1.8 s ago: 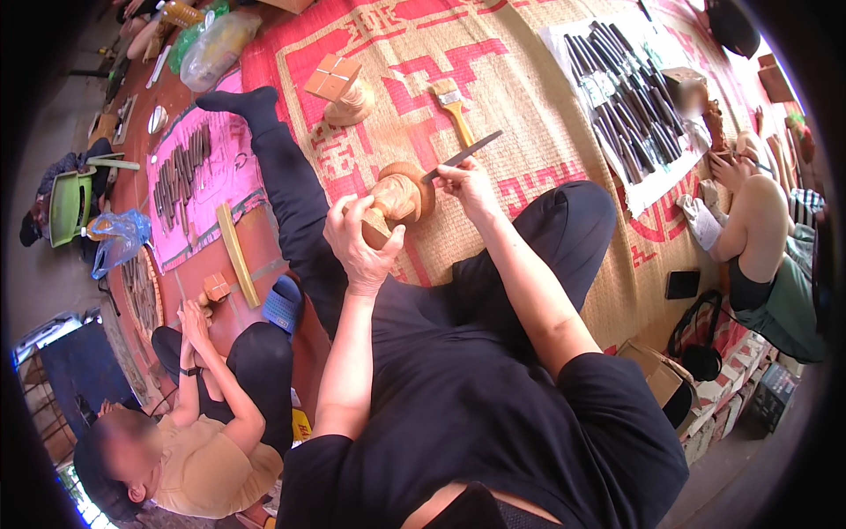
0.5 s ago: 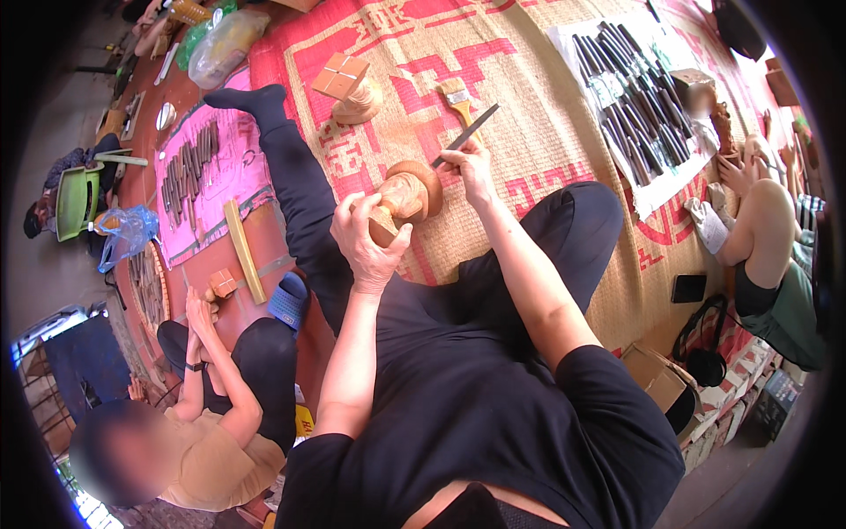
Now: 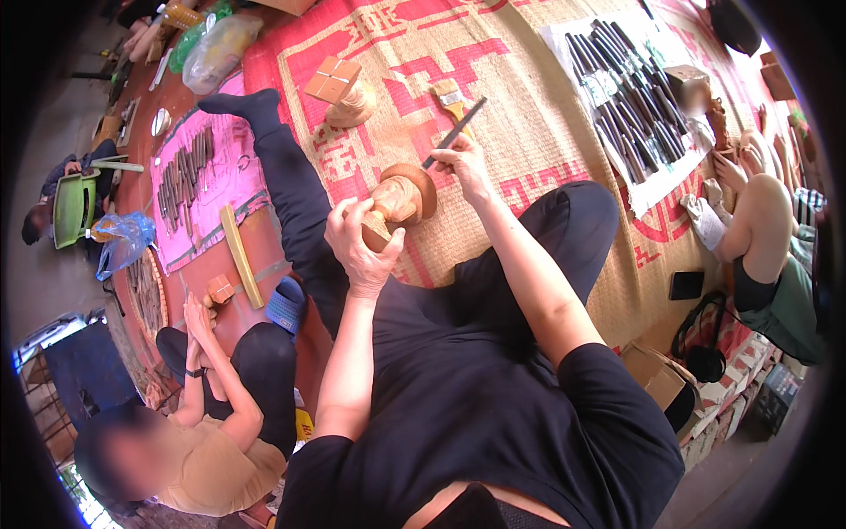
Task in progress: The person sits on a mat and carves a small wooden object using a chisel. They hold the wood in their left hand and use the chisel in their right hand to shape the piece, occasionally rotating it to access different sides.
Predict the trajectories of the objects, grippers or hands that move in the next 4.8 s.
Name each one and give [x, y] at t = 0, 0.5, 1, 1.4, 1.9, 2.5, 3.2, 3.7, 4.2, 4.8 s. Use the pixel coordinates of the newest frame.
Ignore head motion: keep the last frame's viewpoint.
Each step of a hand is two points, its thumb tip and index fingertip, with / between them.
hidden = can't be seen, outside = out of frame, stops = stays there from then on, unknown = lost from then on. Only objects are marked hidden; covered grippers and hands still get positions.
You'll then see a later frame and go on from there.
flat dark metal chisel: [455, 132] [433, 132] [444, 132] [447, 131] [457, 128] [442, 138] [446, 137] [438, 138] [440, 130] [451, 130]
left hand: [404, 229]/[370, 202] [405, 229]/[371, 202] [403, 228]/[371, 201] [406, 229]/[372, 201] [406, 229]/[372, 202] [404, 231]/[370, 205] [404, 230]/[370, 203] [406, 229]/[370, 203] [407, 229]/[371, 200] [365, 214]/[329, 200]

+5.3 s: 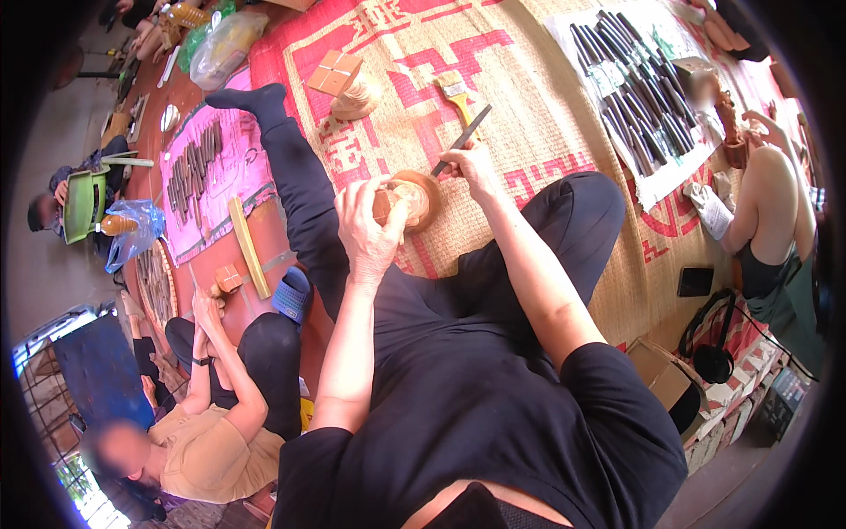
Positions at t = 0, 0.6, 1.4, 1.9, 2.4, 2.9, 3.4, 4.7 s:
carved wooden bust with hat: [403, 204] [394, 206] [384, 213] [384, 212] [385, 218] [387, 217] hidden [382, 215]
flat dark metal chisel: [463, 140] [472, 149] [458, 138] [445, 144] [449, 141] [465, 137] [453, 143] [460, 151]
left hand: [400, 205]/[385, 181] [380, 210]/[369, 198] [363, 221]/[352, 209] [370, 217]/[361, 206] [383, 220]/[369, 206] [386, 223]/[373, 208] unknown
right hand: [443, 154]/[451, 151] [447, 158]/[453, 155] [435, 153]/[439, 150] [430, 159]/[434, 157] [436, 154]/[440, 154] [445, 148]/[449, 148] [439, 159]/[442, 158] [444, 158]/[451, 156]

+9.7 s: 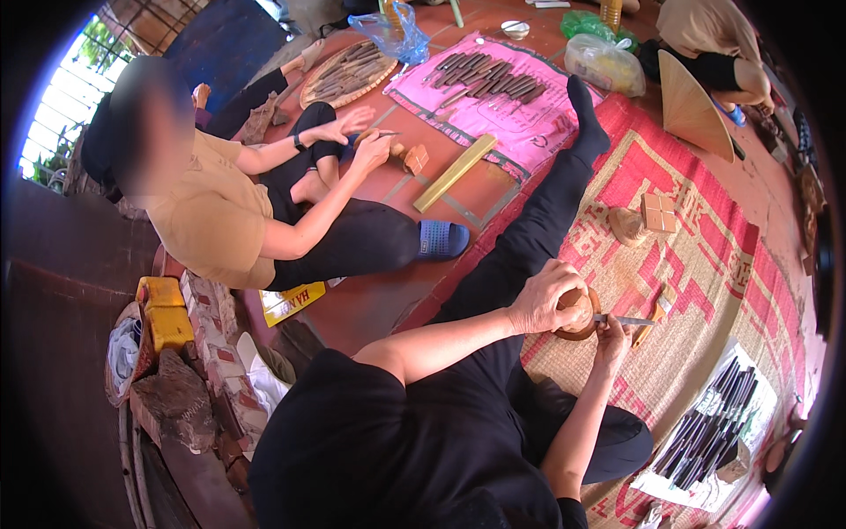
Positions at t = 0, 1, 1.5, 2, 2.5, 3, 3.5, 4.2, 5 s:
carved wooden bust with hat: [575, 311] [583, 312] [585, 320] [589, 325] [593, 330] [577, 320] stops
left hand: [579, 307]/[581, 290] [572, 309]/[579, 296] [571, 318]/[580, 303] [572, 326]/[582, 311] [574, 338]/[585, 323] stops

